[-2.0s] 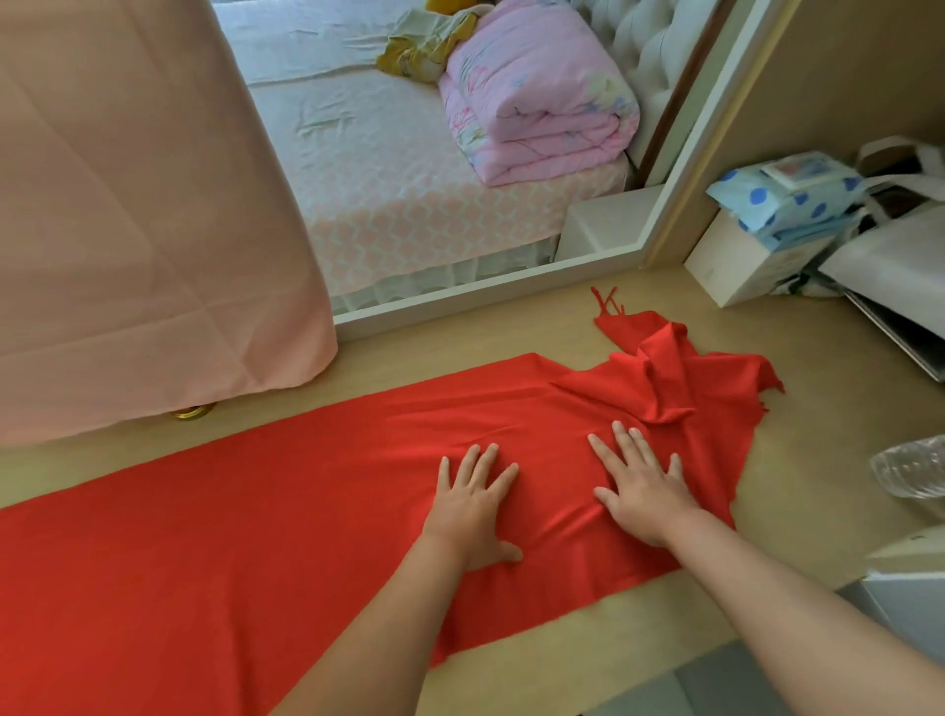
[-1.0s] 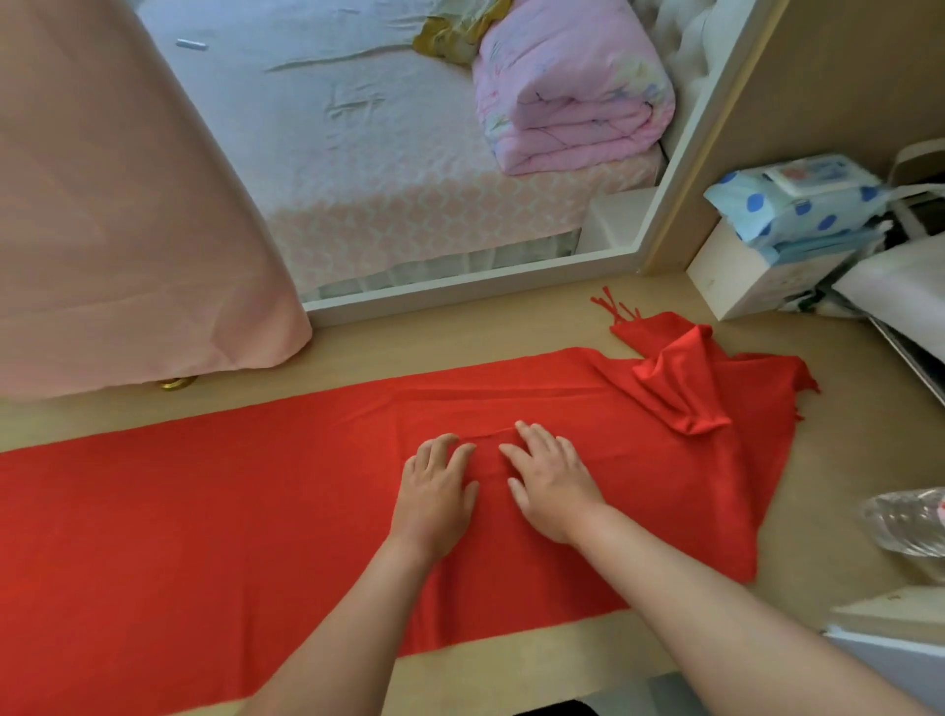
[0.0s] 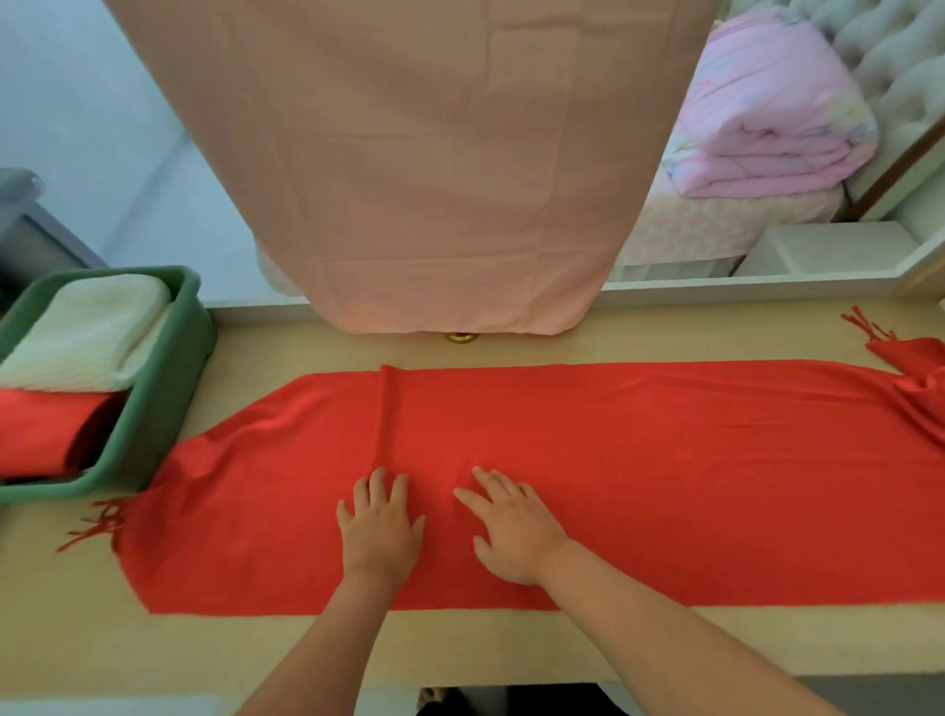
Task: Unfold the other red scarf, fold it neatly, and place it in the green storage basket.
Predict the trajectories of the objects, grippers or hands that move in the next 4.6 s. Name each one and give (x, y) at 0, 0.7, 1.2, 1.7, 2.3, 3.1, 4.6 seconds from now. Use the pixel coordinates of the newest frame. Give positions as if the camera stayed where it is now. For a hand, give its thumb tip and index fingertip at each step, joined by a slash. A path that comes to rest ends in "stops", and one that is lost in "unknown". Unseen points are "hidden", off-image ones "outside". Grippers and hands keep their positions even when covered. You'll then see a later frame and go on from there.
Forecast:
long red fringed scarf: (561, 480) (443, 468) (355, 486) (401, 495) (609, 484) (657, 495) (639, 473)
left hand: (424, 529)/(403, 488) (188, 521)/(171, 500) (146, 527)/(144, 505) (218, 480)/(219, 474) (442, 496)/(448, 470) (432, 596)/(448, 510) (466, 399)/(467, 374)
right hand: (478, 534)/(459, 483) (278, 512)/(274, 486) (174, 499)/(186, 445) (283, 431)/(269, 435) (516, 445)/(545, 436) (594, 456)/(608, 448) (640, 368)/(660, 373)

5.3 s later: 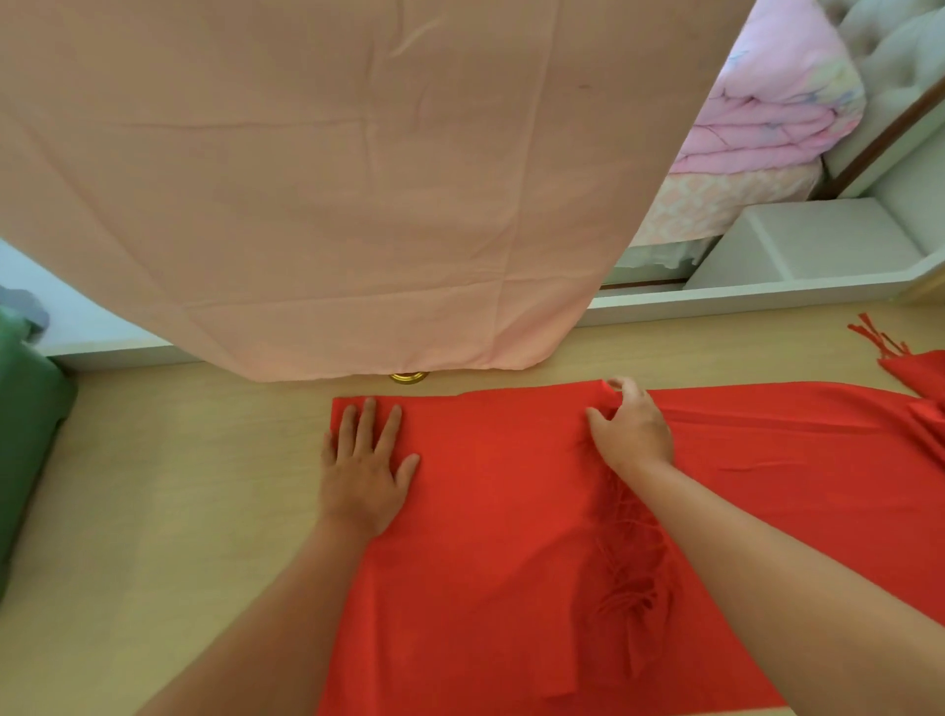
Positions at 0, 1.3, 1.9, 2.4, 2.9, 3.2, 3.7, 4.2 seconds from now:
long red fringed scarf: (605, 539) (646, 569) (657, 611) (641, 603) (569, 634) (577, 638) (555, 658) (518, 661)
left hand: (412, 453)/(389, 411) outside/(364, 703) outside outside/(353, 637) outside/(411, 662) outside/(493, 677) outside/(307, 661) (350, 682)/(327, 626)
right hand: (594, 401)/(614, 385) (641, 690)/(607, 656) outside outside/(568, 642) (574, 702)/(568, 632) (569, 715)/(595, 634) outside/(482, 669) outside/(489, 645)

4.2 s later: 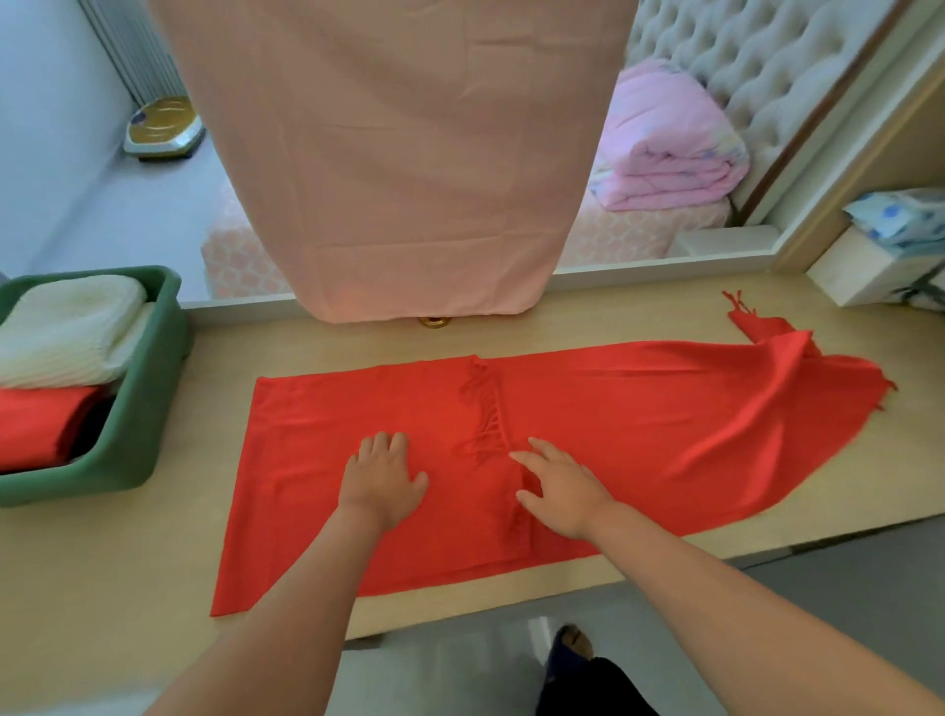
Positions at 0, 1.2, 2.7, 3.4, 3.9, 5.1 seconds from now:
long red fringed scarf: (532, 450) (675, 398) (536, 419) (546, 431) (553, 422) (543, 415)
left hand: (424, 469)/(403, 446) (804, 356)/(798, 343) (607, 421)/(624, 425) (657, 413)/(661, 403) (628, 343)/(638, 343) (583, 342)/(585, 341)
right hand: (519, 491)/(512, 449) (885, 384)/(873, 377) (665, 420)/(652, 412) (706, 367)/(681, 348) (704, 322)/(705, 334) (652, 325)/(674, 333)

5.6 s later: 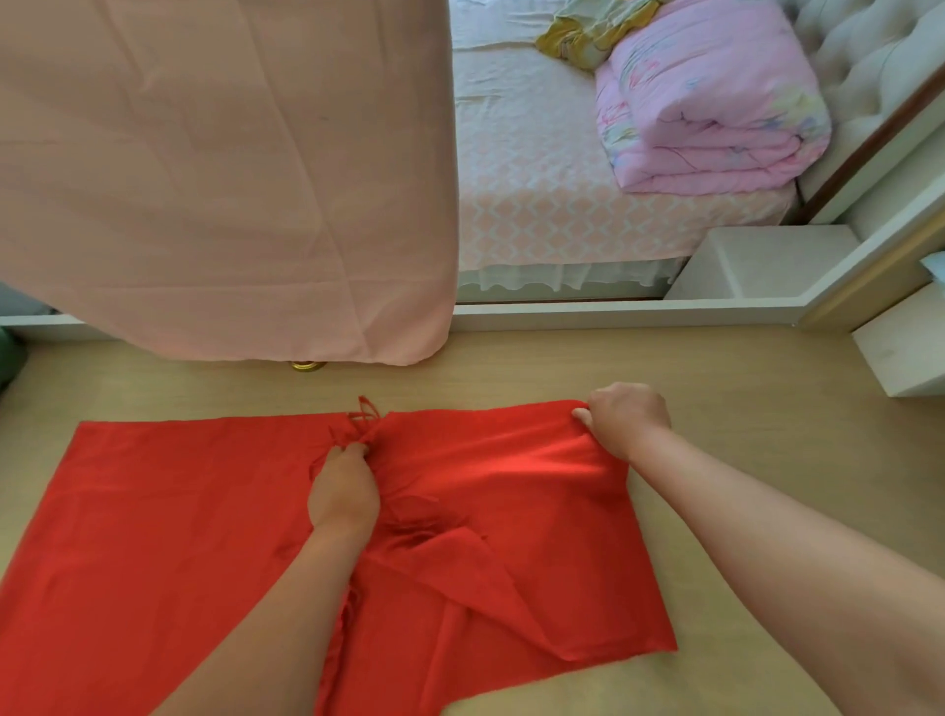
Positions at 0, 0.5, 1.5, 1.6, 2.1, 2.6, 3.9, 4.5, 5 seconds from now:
long red fringed scarf: (384, 546) (376, 528) (356, 563) (359, 560) (372, 595) (387, 603) (540, 543) (465, 490) (434, 524)
left hand: (349, 471)/(360, 445) (440, 468)/(435, 434) (462, 586)/(470, 566) (499, 587)/(525, 562) (443, 707)/(459, 683) (429, 695)/outside (665, 407)/(670, 402) (586, 465)/(594, 453) (486, 457)/(484, 417)
right hand: (574, 403)/(601, 408) (567, 480)/(569, 446) (616, 660)/(609, 609) (615, 673)/(605, 620) outside/(619, 693) (648, 713)/(650, 648) (705, 472)/(720, 445) (640, 455)/(634, 415) (634, 452)/(655, 410)

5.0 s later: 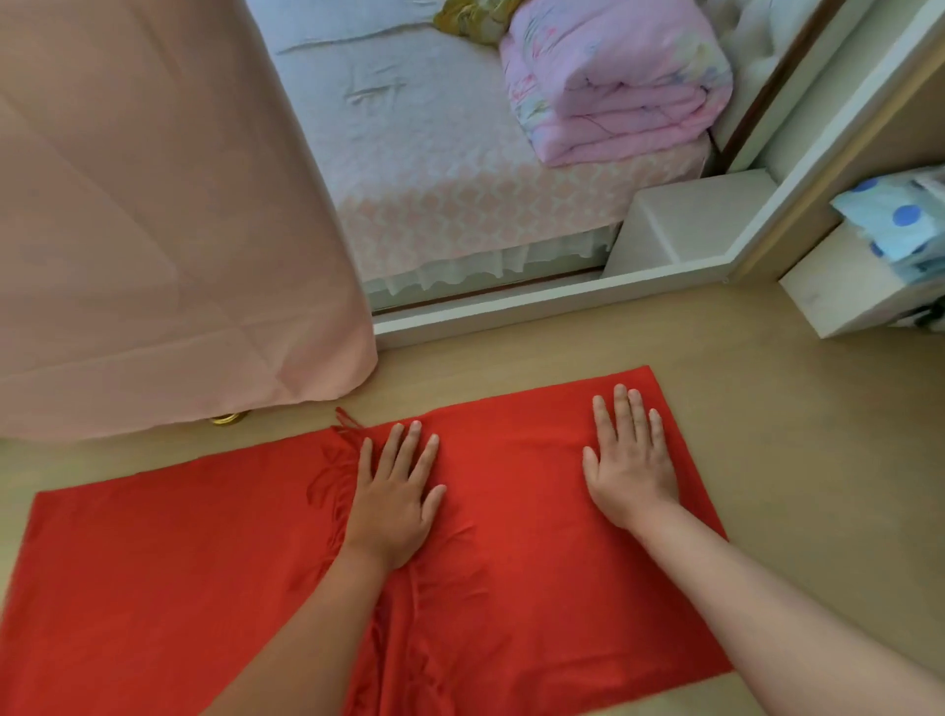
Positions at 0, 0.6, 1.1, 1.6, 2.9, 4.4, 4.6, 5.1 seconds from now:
long red fringed scarf: (391, 568) (367, 590) (379, 608) (493, 529) (297, 636) (278, 640) (264, 655) (257, 674)
left hand: (437, 483)/(430, 439) (450, 633)/(432, 556) (537, 643)/(526, 589) (689, 478)/(739, 471) (390, 491)/(402, 486) outside outside outside
right hand: (588, 447)/(602, 397) (577, 586)/(583, 521) (711, 623)/(708, 556) (751, 591)/(762, 581) (415, 690)/(417, 655) outside/(464, 641) outside/(444, 660) outside

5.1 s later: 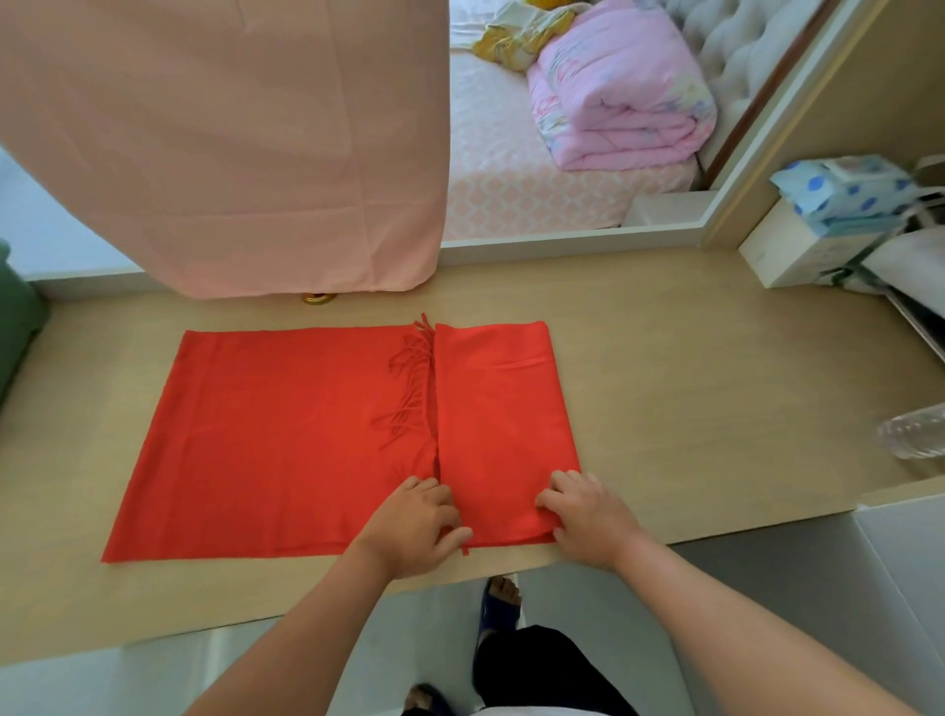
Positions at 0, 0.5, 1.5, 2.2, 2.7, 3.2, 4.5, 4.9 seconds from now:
long red fringed scarf: (357, 435) (369, 427) (397, 412) (377, 421) (343, 425) (433, 415) (449, 413) (440, 410)
left hand: (469, 525)/(454, 530) (470, 428)/(463, 431) (393, 354)/(379, 324) (172, 457)/(161, 453) (227, 410)/(228, 366) (341, 402)/(360, 394) (347, 328)/(364, 317) (330, 337)/(332, 328)
right hand: (560, 517)/(545, 510) (526, 404)/(509, 396) (453, 349)/(448, 330) (247, 474)/(232, 440) (208, 435)/(214, 417) (420, 432)/(409, 436) (402, 343)/(417, 337) (433, 312)/(436, 315)

